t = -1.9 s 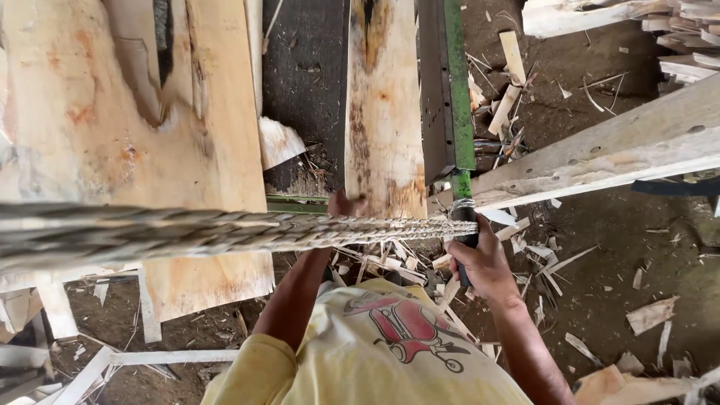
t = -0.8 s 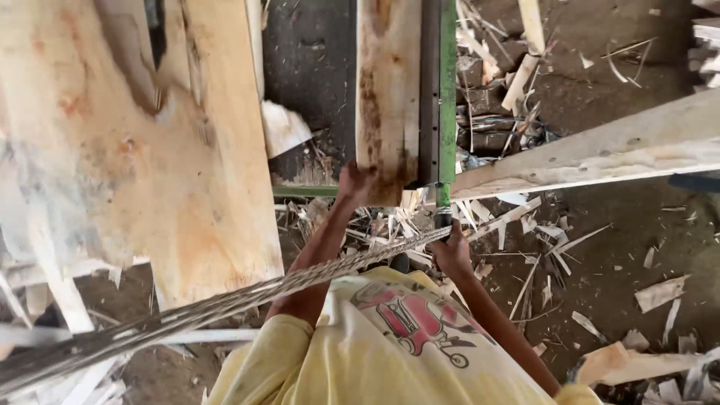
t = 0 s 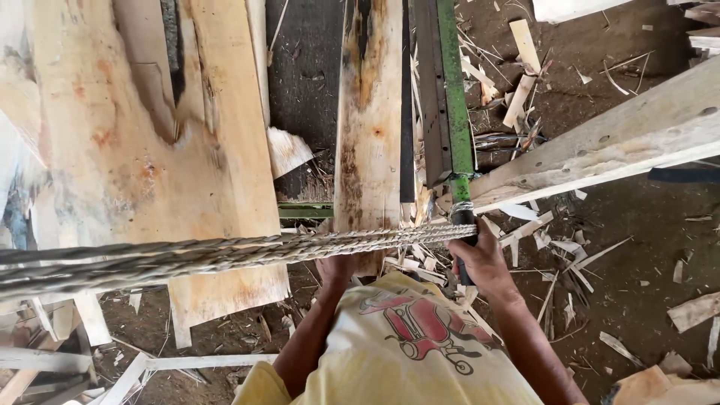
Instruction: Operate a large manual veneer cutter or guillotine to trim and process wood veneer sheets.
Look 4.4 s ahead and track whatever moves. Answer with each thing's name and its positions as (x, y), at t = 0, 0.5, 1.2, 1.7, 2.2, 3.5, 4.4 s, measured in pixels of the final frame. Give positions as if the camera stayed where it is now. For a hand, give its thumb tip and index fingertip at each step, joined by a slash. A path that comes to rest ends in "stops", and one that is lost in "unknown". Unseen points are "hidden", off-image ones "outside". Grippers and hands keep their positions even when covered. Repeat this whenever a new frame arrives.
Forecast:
green cutter blade lever: (456, 107) (455, 106) (460, 109) (461, 109) (467, 102) (455, 119) (440, 128)
long veneer strip with knot: (369, 129) (363, 120) (373, 127) (389, 138) (392, 146) (401, 119) (398, 121)
left hand: (353, 239)/(331, 220) (387, 193)/(374, 169) (350, 195)/(344, 177) (372, 231)/(361, 209) (377, 240)/(361, 215) (398, 196)/(385, 175) (394, 189)/(382, 167)
right hand: (448, 240)/(454, 227) (448, 241)/(454, 225) (452, 247)/(457, 228) (456, 244)/(460, 228) (465, 246)/(466, 219) (449, 246)/(455, 227) (435, 247)/(443, 221)

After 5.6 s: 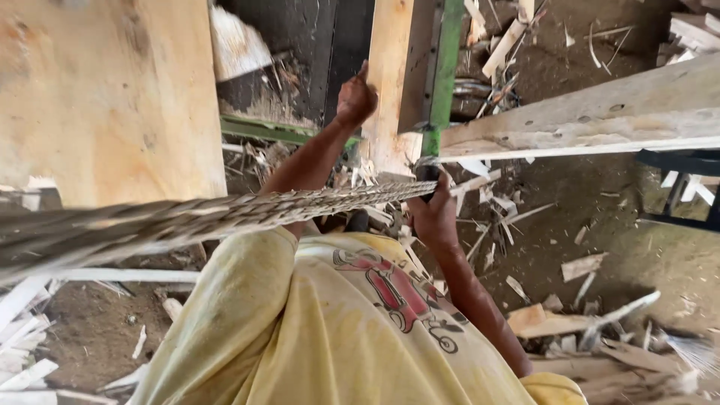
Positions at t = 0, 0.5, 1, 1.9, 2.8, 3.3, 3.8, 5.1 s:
green cutter blade lever: (443, 73) (432, 66) (448, 54) (424, 43) stops
long veneer strip with knot: (389, 51) (381, 31) (375, 18) (339, 23) (305, 14) (300, 22) (307, 20) (290, 54)
dark-stained veneer offcut: hidden hidden hidden (389, 120) (404, 107) (468, 69) outside outside
pale jagged veneer offcut: hidden hidden hidden hidden (383, 62) (441, 9) hidden outside
left hand: (371, 86)/(367, 63) (364, 90)/(360, 60) (328, 107)/(346, 103) (336, 121)/(329, 114) (296, 128)/(296, 125) (302, 144)/(300, 136) (320, 149)/(308, 144) (302, 149)/(279, 131)
right hand: (411, 193)/(422, 178) (397, 191)/(408, 180) (438, 186)/(418, 173) (398, 190)/(383, 177) (411, 200)/(420, 195) (478, 154)/(493, 144) outside (351, 121)/(354, 123)

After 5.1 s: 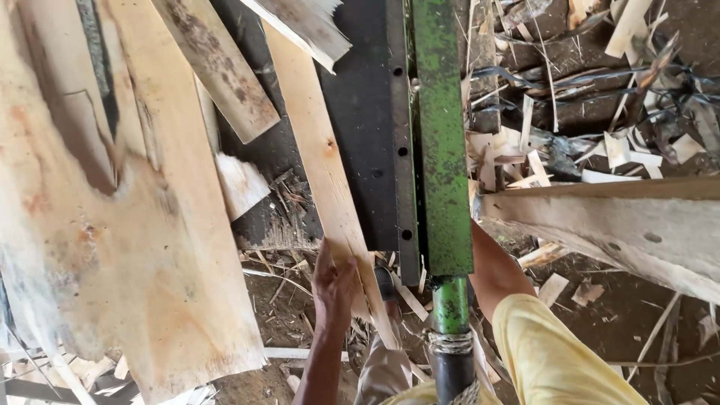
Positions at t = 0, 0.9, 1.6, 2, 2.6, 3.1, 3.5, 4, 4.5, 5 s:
green cutter blade lever: (442, 146) (442, 146) (442, 146) (442, 146) (442, 146) (442, 146) (442, 146) (445, 170) (401, 297) (457, 171)
long veneer strip with knot: (318, 146) (312, 135) (325, 145) (321, 178) (327, 160) (335, 153) (341, 122) (169, 209) (226, 179) (223, 168)
thin narrow veneer offcut: hidden (563, 131) (20, 218) (31, 226) (47, 239) stops
left hand: (352, 260)/(327, 237) (350, 262)/(355, 249) (367, 257)/(369, 241) (365, 275)/(365, 256) (360, 200)/(376, 194) (382, 230)/(394, 213) (382, 236)/(391, 229) (259, 192)/(263, 190) (278, 160)/(279, 156) (286, 151)/(287, 150)
right hand: (431, 169)/(438, 168) (578, 305)/(581, 299) (472, 299)/(470, 243) (409, 291)/(413, 271) (382, 296)/(402, 257) (399, 341)/(410, 310) (436, 306)/(443, 281) (520, 286)/(484, 240) outside/(465, 337) (463, 302)/(496, 261)

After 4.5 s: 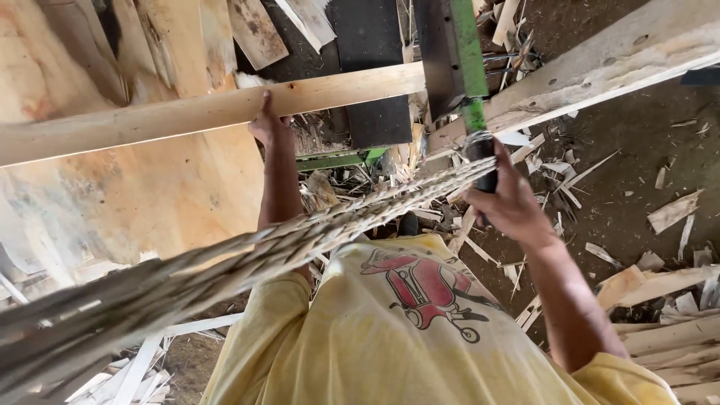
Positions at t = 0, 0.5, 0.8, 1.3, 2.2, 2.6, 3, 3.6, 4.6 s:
green cutter blade lever: (467, 51) (430, 76) (437, 43) (447, 21) (452, 19) (448, 16) (453, 23) (467, 26) (444, 46)
long veneer strip with knot: (208, 113) (203, 105) (182, 102) (251, 64) (276, 53) (192, 82) (210, 131) (183, 86) (183, 78)
left hand: (265, 92)/(260, 93) (269, 86)/(265, 90) (256, 78)/(249, 77) (270, 134)/(267, 126) (286, 115)/(264, 100) (200, 143)/(199, 129) (238, 107)/(260, 111) (189, 77)/(179, 77) (198, 74)/(190, 67)
right hand: (468, 193)/(472, 142) (433, 198)/(452, 163) (443, 192)/(454, 158) (448, 178)/(459, 148) (449, 177)/(466, 151) (444, 176)/(459, 150) (454, 181)/(463, 155) (464, 174)/(478, 141) (449, 185)/(456, 157)

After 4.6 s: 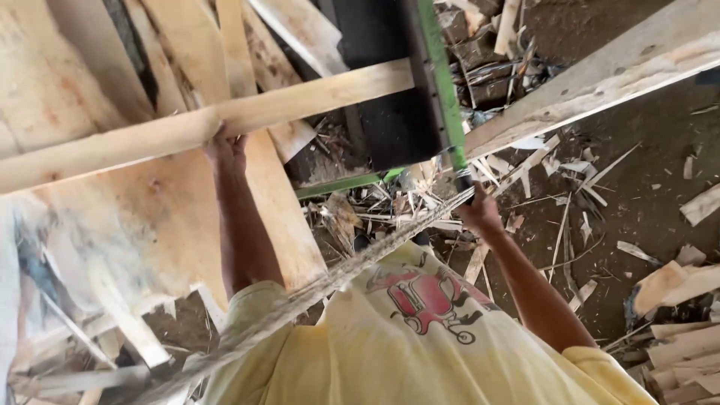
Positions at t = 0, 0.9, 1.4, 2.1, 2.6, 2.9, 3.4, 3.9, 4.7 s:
green cutter blade lever: (443, 84) (437, 11) stops
long veneer strip with knot: (208, 124) (241, 181) (125, 227) outside stops
dark-stained veneer offcut: (270, 56) (270, 56) (270, 56) (270, 56) (270, 56) (270, 56) outside (271, 59) (286, 62)
left hand: (222, 122)/(215, 116) (273, 210)/(269, 203) (142, 272)/(136, 266) (268, 165)/(246, 149) (277, 91)/(258, 89) (277, 85)/(263, 95) (236, 61)/(239, 64) (318, 136)/(331, 132) (278, 116)/(309, 116)
right hand: (458, 211)/(463, 185) (420, 255)/(428, 250) (290, 265)/(289, 256) (316, 228)/(313, 218) (404, 221)/(406, 223) (415, 212)/(411, 206) (404, 192)/(402, 187) (359, 132)/(347, 139) (351, 155)/(339, 143)

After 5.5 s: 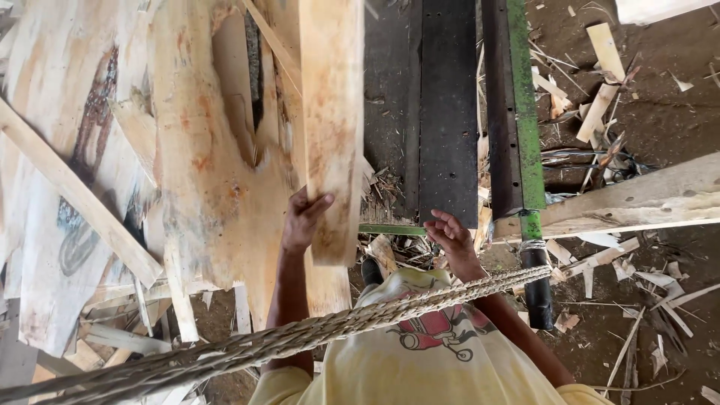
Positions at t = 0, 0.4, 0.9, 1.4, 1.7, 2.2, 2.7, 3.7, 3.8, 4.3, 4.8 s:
green cutter blade lever: (525, 129) (525, 129) (525, 129) (527, 136) (549, 126) (513, 148) (526, 136) (524, 134) (524, 134) (522, 136) (521, 142)
dark-stained veneer offcut: (333, 129) (279, 162) (320, 176) (380, 154) (375, 140) (362, 135) (349, 122) (334, 75) stops
pale jagged veneer offcut: hidden hidden (381, 158) (408, 172) (413, 158) (420, 137) (420, 137) (305, 116) (327, 132) (445, 132) (457, 133)
left hand: (331, 198)/(318, 210) (270, 277)/(269, 267) (294, 257)/(300, 230) (332, 194)/(332, 182) (328, 160)/(333, 149) (306, 172)/(303, 158) (349, 165)/(349, 160) (314, 127)/(301, 126) (319, 137)/(326, 133) (439, 162)/(423, 133) (444, 144)/(435, 112)
right hand: (431, 229)/(432, 212) (543, 224)/(542, 211) (578, 207)/(561, 193) (507, 273)/(520, 252) (539, 293)/(544, 241) (516, 289)/(514, 263) (507, 271)/(524, 265) (501, 265)/(517, 258) (501, 265)/(518, 263) (499, 261)/(517, 237) (500, 264)/(532, 230)

